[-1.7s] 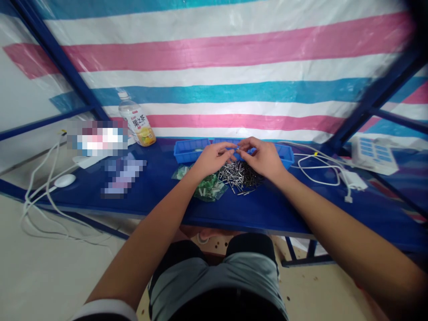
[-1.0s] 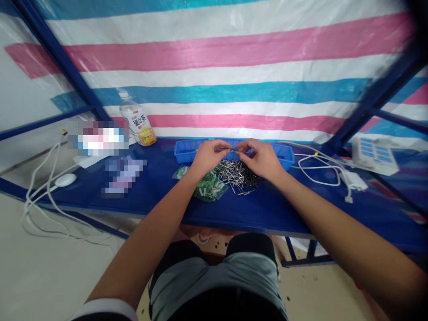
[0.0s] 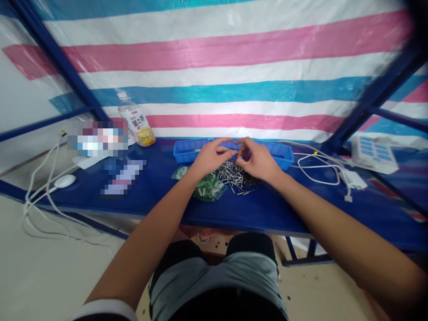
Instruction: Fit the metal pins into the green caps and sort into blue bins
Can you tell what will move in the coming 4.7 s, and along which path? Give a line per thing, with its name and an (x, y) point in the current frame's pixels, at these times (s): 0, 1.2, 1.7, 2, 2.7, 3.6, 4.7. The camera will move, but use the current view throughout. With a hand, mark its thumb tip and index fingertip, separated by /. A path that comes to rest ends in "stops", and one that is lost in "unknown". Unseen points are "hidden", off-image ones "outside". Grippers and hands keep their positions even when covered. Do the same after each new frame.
left hand: (235, 154)/(234, 141) (231, 154)/(231, 145) (234, 150)/(231, 143) (234, 149)/(231, 142) (236, 170)/(237, 164) (230, 155)/(232, 144) (234, 155)/(236, 150)
right hand: (239, 159)/(234, 147) (241, 153)/(236, 153) (235, 156)/(234, 160) (235, 157)/(234, 161) (239, 146)/(241, 154) (237, 155)/(234, 152) (237, 157)/(235, 155)

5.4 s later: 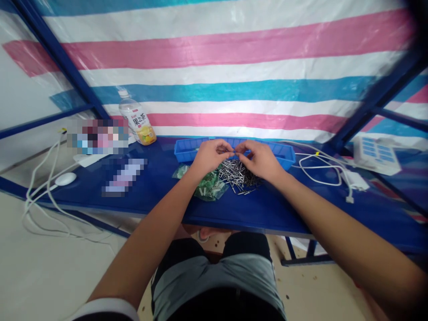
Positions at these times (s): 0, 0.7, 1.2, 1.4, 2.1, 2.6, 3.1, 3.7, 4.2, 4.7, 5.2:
thin metal pin: (235, 152) (236, 145) (235, 149) (231, 149) (234, 150) (234, 150) (236, 149) (232, 150) (234, 151) (235, 153) (247, 136)
left hand: (234, 156)/(232, 153) (236, 148)/(237, 144) (234, 151)/(239, 149) (232, 149)/(232, 145) (231, 152)/(226, 146) (235, 151)/(234, 141) (234, 151)/(240, 149) (229, 153)/(232, 152) (232, 154)/(232, 153) (234, 152)/(231, 148) (231, 152)/(234, 153)
right hand: (239, 155)/(237, 154) (241, 154)/(235, 144) (238, 155)/(236, 153) (236, 156)/(232, 151) (240, 155)/(237, 154) (239, 157)/(233, 145) (239, 155)/(237, 151) (240, 151)/(237, 140) (239, 155)/(235, 152) (237, 160)/(236, 159) (246, 140)/(245, 146)

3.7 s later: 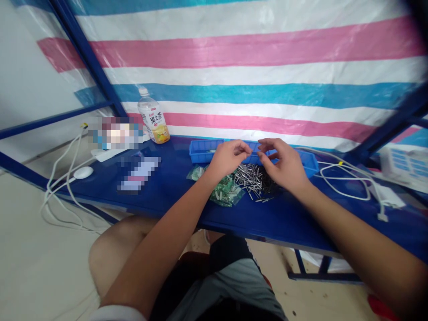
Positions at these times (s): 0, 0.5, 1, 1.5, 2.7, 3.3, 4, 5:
thin metal pin: (251, 152) (253, 155) (253, 156) (269, 139) hidden hidden hidden hidden
left hand: (247, 155)/(251, 155) (251, 157)/(251, 156) (253, 155)/(250, 150) (250, 155)/(252, 156) (245, 168)/(251, 169) (249, 164)/(254, 166) (252, 164)/(256, 163) (253, 162)/(256, 163)
right hand: (261, 155)/(259, 143) (259, 159)/(254, 155) (255, 163)/(253, 163) (267, 144)/(265, 149) (272, 174)/(271, 174) (273, 167)/(272, 168) (272, 167)/(271, 168) (259, 154)/(256, 148)

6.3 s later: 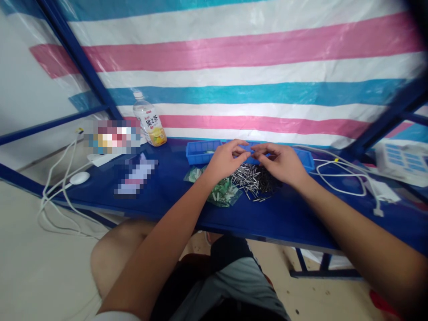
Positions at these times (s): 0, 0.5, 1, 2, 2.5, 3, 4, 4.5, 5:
left hand: (250, 156)/(251, 148) (250, 157)/(255, 150) (245, 162)/(248, 163) (252, 161)/(254, 158) (250, 167)/(253, 166) (250, 166)/(252, 165) (249, 165)/(251, 165) (250, 163)/(253, 159) (248, 160)/(258, 158)
right hand: (255, 155)/(252, 151) (253, 158)/(251, 155) (252, 157)/(251, 153) (275, 150)/(273, 150) (268, 178)/(267, 174) (269, 174)/(266, 174) (269, 172)/(265, 174) (264, 160)/(257, 160) (258, 160)/(250, 161)

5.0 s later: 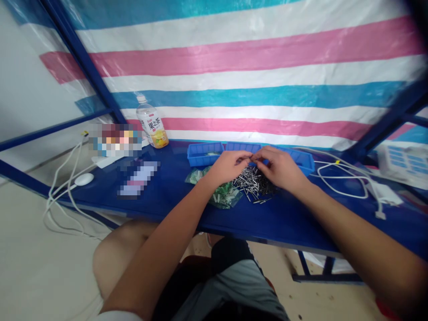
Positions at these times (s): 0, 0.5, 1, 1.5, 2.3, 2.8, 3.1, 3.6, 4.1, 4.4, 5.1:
left hand: (248, 162)/(258, 160) (241, 160)/(251, 158) (246, 162)/(248, 161) (242, 166)/(245, 162) (249, 159)/(250, 155) (248, 162)/(253, 157) (246, 161)/(245, 158) (245, 163)/(245, 156) (252, 155)/(247, 155) (250, 157)/(256, 155) (247, 160)/(244, 156)

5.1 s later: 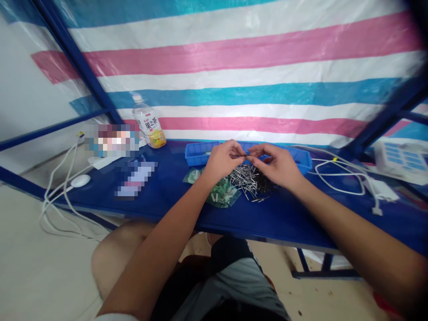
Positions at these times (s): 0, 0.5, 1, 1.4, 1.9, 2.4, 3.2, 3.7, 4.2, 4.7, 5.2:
thin metal pin: (245, 157) (249, 158) (258, 148) hidden hidden hidden hidden hidden hidden hidden hidden
left hand: (245, 159)/(242, 154) (246, 158)/(247, 149) (245, 162)/(249, 159) (250, 176)/(250, 168) (241, 166)/(248, 165) (244, 161)/(249, 153) (249, 158)/(249, 153) (247, 158)/(255, 153) (243, 156)/(239, 152) (245, 160)/(244, 157) (248, 159)/(248, 149)
right hand: (250, 159)/(248, 154) (251, 162)/(250, 162) (255, 150)/(258, 153) (276, 151)/(280, 148) (257, 157)/(256, 156) (253, 162)/(249, 161) (250, 162)/(251, 155) (255, 157)/(254, 156) (250, 159)/(249, 156) (255, 160)/(252, 158) (254, 163)/(247, 151)

